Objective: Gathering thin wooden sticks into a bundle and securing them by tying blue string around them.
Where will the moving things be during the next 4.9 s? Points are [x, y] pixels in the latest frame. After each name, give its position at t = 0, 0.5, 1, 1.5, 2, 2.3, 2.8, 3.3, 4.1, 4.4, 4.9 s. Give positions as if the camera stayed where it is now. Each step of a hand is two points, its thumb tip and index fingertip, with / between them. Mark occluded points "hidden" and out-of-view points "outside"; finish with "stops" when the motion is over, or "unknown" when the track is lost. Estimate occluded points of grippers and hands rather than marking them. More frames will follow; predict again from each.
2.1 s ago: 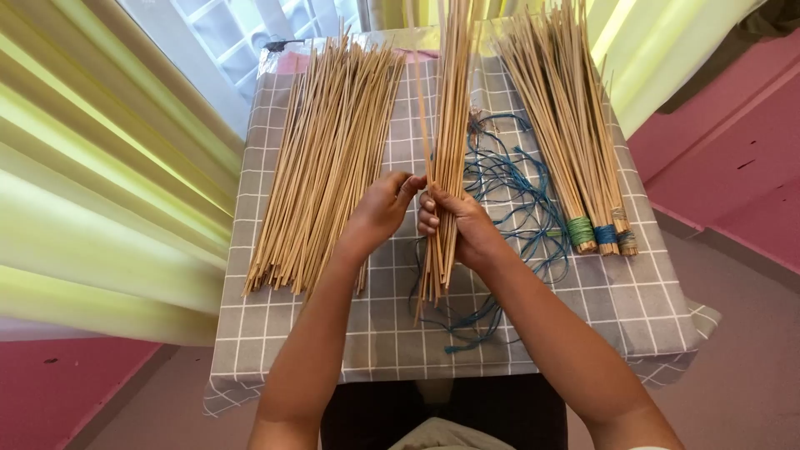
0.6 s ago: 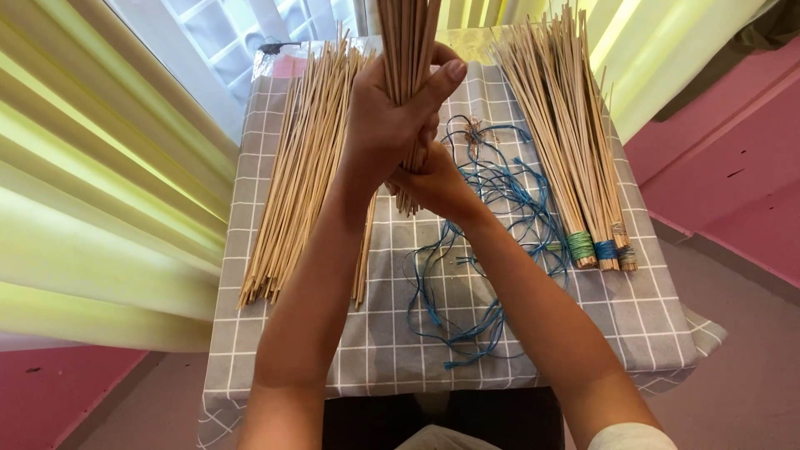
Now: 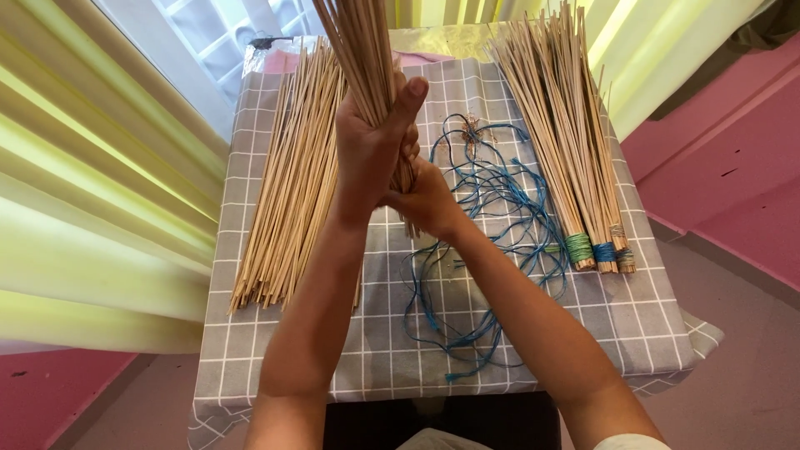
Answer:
bundle of thin wooden sticks: [370, 69] [388, 80] [395, 82] [395, 81] [400, 86] [412, 83] [413, 87] [414, 82] [417, 85] [419, 85] [452, 88]
left hand: [421, 86]/[405, 104] [442, 114]/[416, 132] [446, 114]/[427, 93] [449, 115]/[427, 137] [455, 123]/[424, 149] [464, 128]/[440, 156] [467, 125]/[445, 151] [462, 130]/[437, 160] [463, 128]/[440, 153] [466, 139]/[441, 159] [482, 142]/[445, 177]
right hand: [371, 197]/[386, 189] [372, 212]/[382, 191] [376, 217]/[383, 175] [379, 196]/[391, 214] [374, 205]/[384, 194] [375, 215]/[370, 196] [380, 204]/[381, 203] [377, 213]/[373, 190] [383, 195]/[388, 203] [382, 204]/[375, 197] [389, 205]/[381, 208]

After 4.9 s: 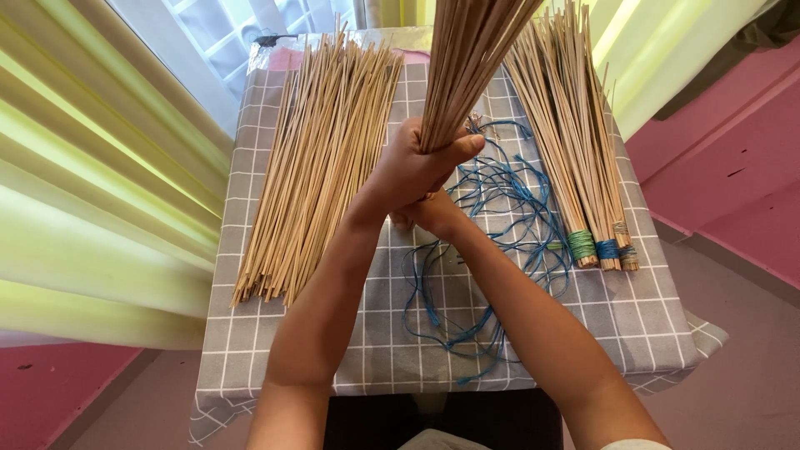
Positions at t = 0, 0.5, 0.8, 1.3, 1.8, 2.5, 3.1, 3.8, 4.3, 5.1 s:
bundle of thin wooden sticks: [455, 85] [427, 81] [432, 82] [435, 83] [432, 85] [439, 82] [271, 64] [301, 77] [358, 57] [283, 141]
left hand: [485, 137]/[448, 171] [474, 128]/[439, 165] [476, 133]/[442, 163] [474, 147]/[439, 170] [475, 157]/[436, 175] [476, 150]/[435, 176] [347, 65]/[335, 117] [365, 81]/[358, 124] [362, 55]/[398, 62] [417, 207]/[418, 203]
right hand: [392, 202]/[384, 205] [387, 189]/[392, 202] [393, 192]/[393, 197] [395, 196]/[391, 194] [391, 194]/[392, 199] [393, 191]/[399, 206] [372, 186]/[393, 167] [421, 183]/[437, 195] [429, 185]/[436, 195] [414, 239]/[443, 240]

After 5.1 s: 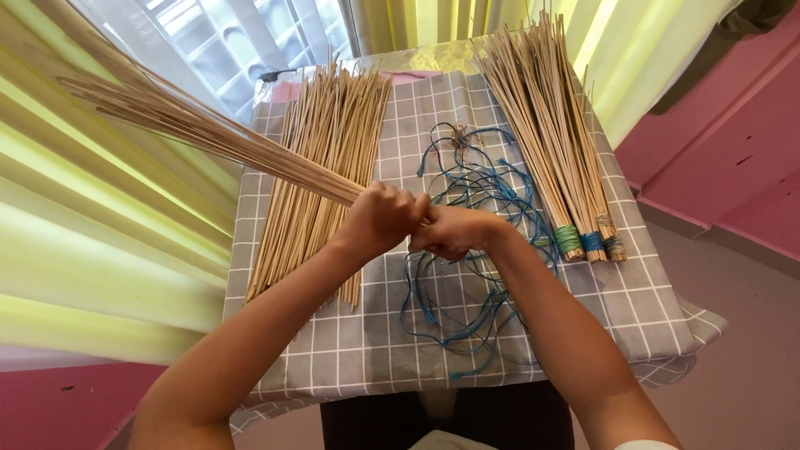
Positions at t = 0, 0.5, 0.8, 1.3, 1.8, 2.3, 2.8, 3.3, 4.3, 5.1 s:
bundle of thin wooden sticks: [281, 162] [271, 201] [276, 231] [281, 240] [277, 238] [276, 238] [278, 230] [267, 245] [332, 234] [279, 199]
single length of blue string: hidden hidden hidden hidden hidden hidden hidden hidden [479, 135] [433, 160]
tangle of blue strings: [481, 200] [481, 200] [481, 200] [481, 200] [481, 200] [481, 200] [481, 200] [481, 200] [481, 200] [480, 253]
left hand: [409, 215]/[409, 210] [396, 225]/[395, 228] [382, 219]/[377, 219] [396, 228]/[391, 227] [392, 232]/[387, 230] [400, 229]/[395, 222] [409, 222]/[403, 207] [397, 223]/[396, 220] [449, 206]/[453, 200] [387, 103]/[388, 93]
right hand: [406, 244]/[433, 243] [409, 251]/[421, 250] [465, 136]/[427, 153] [422, 173]/[416, 211] [409, 181]/[415, 219] [423, 209]/[437, 213] [427, 200]/[435, 212] [431, 220]/[434, 209] [497, 127]/[474, 150] [445, 192]/[435, 197]

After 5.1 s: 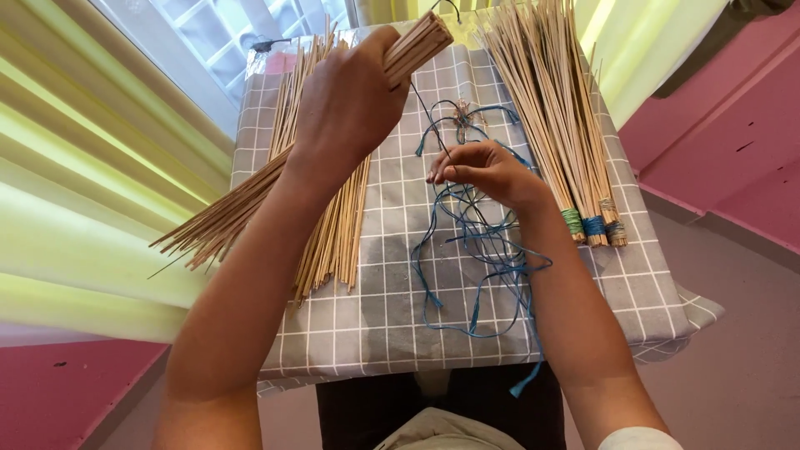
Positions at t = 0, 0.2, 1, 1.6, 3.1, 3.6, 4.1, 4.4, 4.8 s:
bundle of thin wooden sticks: [275, 175] [263, 162] [195, 139] hidden hidden hidden hidden [190, 213] [302, 208]
single length of blue string: [438, 138] [415, 107] [399, 137] hidden [282, 72] [312, 100] [190, 105] [550, 139] [571, 182]
tangle of blue strings: [485, 235] [483, 225] [480, 213] [461, 183] [456, 197] stops
left hand: [391, 75]/[391, 63] [371, 54]/[377, 38] [334, 32]/[330, 52] unknown
right hand: [448, 171]/[437, 177] [456, 146]/[443, 160] [524, 202]/[536, 225] [479, 239]/[473, 214] [492, 130]/[494, 129] [557, 103]/[564, 94] [707, 37]/[705, 35] [740, 116]/[756, 88] [471, 124]/[445, 116]

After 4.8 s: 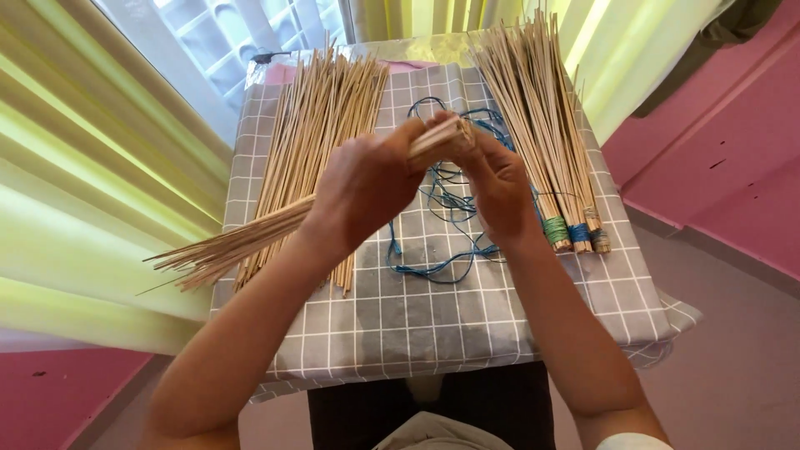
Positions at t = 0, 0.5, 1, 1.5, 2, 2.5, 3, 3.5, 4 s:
bundle of thin wooden sticks: [300, 215] [280, 246] [286, 256] [292, 255] [266, 259] [235, 253] [262, 273] [230, 266] [236, 278]
single length of blue string: [556, 194] [537, 202] [524, 211] [406, 184] [411, 192] [400, 209] [409, 208] [393, 198] [401, 217]
left hand: [430, 160]/[430, 147] [434, 220]/[423, 181] [436, 229]/[420, 173] [435, 233]/[431, 180] [409, 201]/[402, 193] [396, 243]/[380, 231] [427, 230]/[403, 235] [399, 212]/[369, 210] [408, 251]/[388, 247]
right hand: [464, 138]/[440, 130] [451, 151]/[437, 144] [421, 191]/[419, 190] [417, 206]/[414, 204] [409, 203]/[409, 212] [405, 207]/[401, 207] [414, 203]/[411, 201] [406, 206]/[404, 205] [412, 212]/[408, 212]

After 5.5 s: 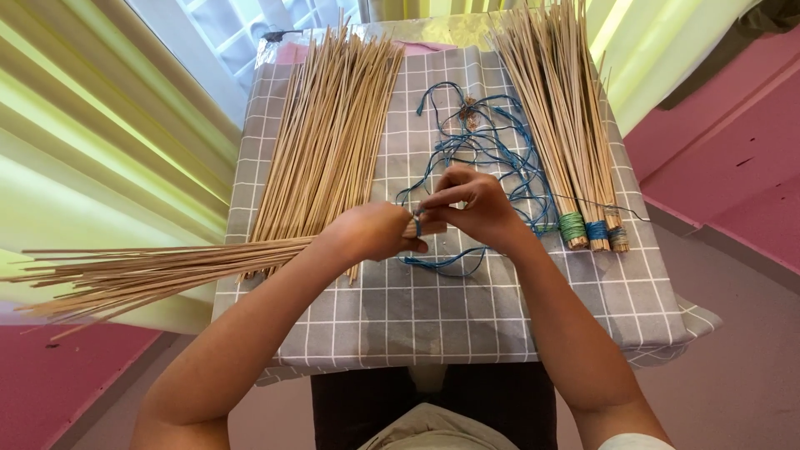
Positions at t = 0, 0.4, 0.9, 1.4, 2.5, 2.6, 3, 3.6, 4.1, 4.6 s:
bundle of thin wooden sticks: [250, 256] [249, 275] [231, 280] [256, 278] [227, 260] [226, 266] [231, 265] [256, 270] [232, 264] [239, 263]
single length of blue string: [418, 221] [420, 226] [410, 220] [424, 234] [393, 192] [395, 197] [414, 229] [416, 216] [387, 179] [415, 220]
left hand: [417, 254]/[401, 241] [427, 253]/[400, 253] [410, 247]/[392, 238] [428, 264]/[409, 253] [402, 214]/[378, 208] [406, 224]/[382, 222] [419, 252]/[394, 250] [426, 235]/[405, 241] [404, 203]/[374, 202] [418, 244]/[399, 239]
right hand: [425, 211]/[419, 207] [424, 219]/[421, 208] [414, 220]/[412, 211] [424, 225]/[419, 213] [410, 201]/[406, 199] [411, 201]/[403, 202] [420, 214]/[417, 210] [420, 210]/[417, 203] [411, 204]/[409, 199] [423, 200]/[419, 201]

